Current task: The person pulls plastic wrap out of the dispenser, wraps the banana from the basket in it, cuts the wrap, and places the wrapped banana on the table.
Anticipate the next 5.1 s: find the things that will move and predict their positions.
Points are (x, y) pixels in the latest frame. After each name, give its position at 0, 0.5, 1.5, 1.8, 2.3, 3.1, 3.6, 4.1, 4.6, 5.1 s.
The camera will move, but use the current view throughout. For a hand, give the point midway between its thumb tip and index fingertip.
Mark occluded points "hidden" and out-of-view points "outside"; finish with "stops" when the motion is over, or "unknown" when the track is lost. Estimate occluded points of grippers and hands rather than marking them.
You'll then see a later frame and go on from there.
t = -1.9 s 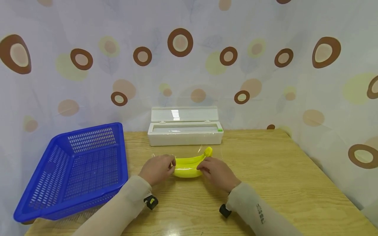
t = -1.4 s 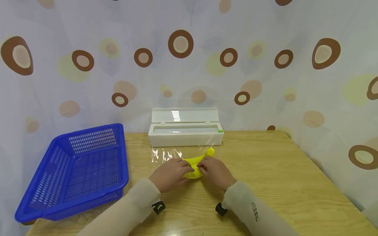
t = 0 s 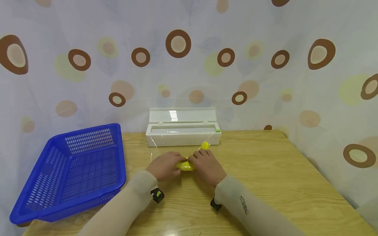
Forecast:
bunch of yellow bananas: (187, 164) (184, 156) (183, 151) (183, 149) (184, 150) (179, 146) stops
sheet of clear plastic wrap: (182, 151) (183, 147) (183, 145) (183, 144) (184, 145) (191, 143) (167, 152) stops
left hand: (188, 163) (185, 152) (182, 141) (181, 140) (184, 140) (189, 132) (200, 126) (216, 125) (222, 128) (223, 132)
right hand: (197, 162) (194, 154) (192, 144) (193, 141) (194, 141) (206, 136) (222, 132) stops

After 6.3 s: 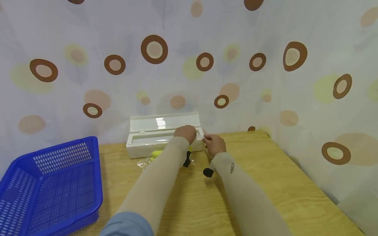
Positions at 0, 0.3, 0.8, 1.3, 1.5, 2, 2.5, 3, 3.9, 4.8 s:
bunch of yellow bananas: (157, 155) (157, 155) (157, 155) (157, 155) (157, 155) (157, 155) (157, 155) (157, 155) (168, 172) (169, 173)
sheet of clear plastic wrap: (146, 162) (146, 162) (146, 162) (146, 162) (146, 162) (146, 162) (146, 162) (146, 162) (158, 172) (158, 171)
left hand: (197, 136) (195, 137) (195, 137) (194, 138) (193, 137) (177, 140) (157, 140) (139, 143) (137, 144) (161, 143)
right hand: (206, 136) (206, 136) (206, 137) (206, 138) (205, 138) (206, 138) (206, 138) (206, 138) (187, 149) (186, 157)

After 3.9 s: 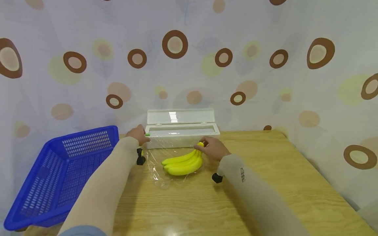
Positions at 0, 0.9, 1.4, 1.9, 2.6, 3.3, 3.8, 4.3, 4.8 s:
bunch of yellow bananas: (185, 164) (184, 166) (192, 164) (183, 165) (184, 167) (179, 156) (179, 157) (179, 154) (181, 154)
sheet of clear plastic wrap: (174, 163) (172, 165) (187, 166) (180, 169) (183, 169) (180, 159) (180, 158) stops
left hand: (153, 136) (177, 136) (200, 164) (203, 186) (187, 155) (183, 149) (182, 149) (182, 141) (186, 136)
right hand: (201, 144) (200, 152) (200, 151) (197, 150) (193, 149) (197, 147) (199, 144) (192, 139) (191, 140)

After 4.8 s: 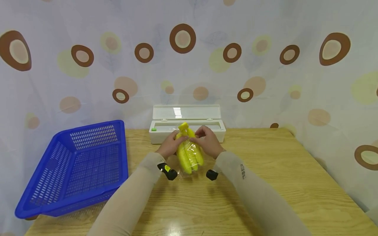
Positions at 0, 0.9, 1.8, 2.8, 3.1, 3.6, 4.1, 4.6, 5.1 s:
bunch of yellow bananas: (189, 150) (200, 135) (200, 137) (192, 146) (194, 149) (192, 148) (190, 146) (190, 142) (190, 140)
sheet of clear plastic wrap: (189, 153) (198, 140) (197, 141) (193, 148) (195, 150) (194, 149) (192, 147) (191, 143) (191, 142)
left hand: (191, 133) (190, 146) (196, 151) (192, 149) (193, 150) (191, 148) (189, 146) (189, 143) (189, 142)
right hand: (196, 136) (214, 126) (214, 128) (204, 132) (210, 126) (212, 128) (203, 134) (201, 135) (204, 134)

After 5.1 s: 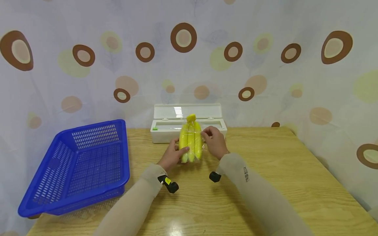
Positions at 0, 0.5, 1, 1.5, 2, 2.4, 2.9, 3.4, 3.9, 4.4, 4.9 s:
bunch of yellow bananas: (191, 140) (190, 141) (190, 143) (185, 137) (181, 134) (181, 134) (180, 136) (179, 137) (179, 136) (183, 138) (185, 139)
sheet of clear plastic wrap: (193, 141) (192, 142) (192, 144) (187, 139) (183, 136) (183, 136) (183, 138) (181, 139) (181, 137) (184, 140) (187, 140)
left hand: (190, 141) (190, 142) (190, 142) (185, 138) (181, 135) (182, 135) (180, 137) (180, 137) (181, 138) (183, 138) (186, 140)
right hand: (205, 133) (204, 133) (202, 135) (203, 133) (202, 143) (200, 148) (201, 146) (193, 146) (190, 152) (196, 144) (204, 130)

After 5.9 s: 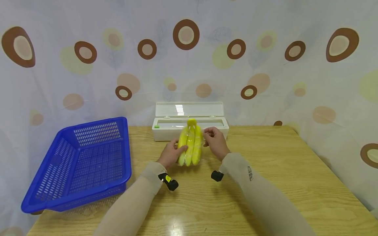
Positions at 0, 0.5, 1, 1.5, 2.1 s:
right hand: (206, 132) (206, 129) (209, 130) (201, 134) (201, 137)

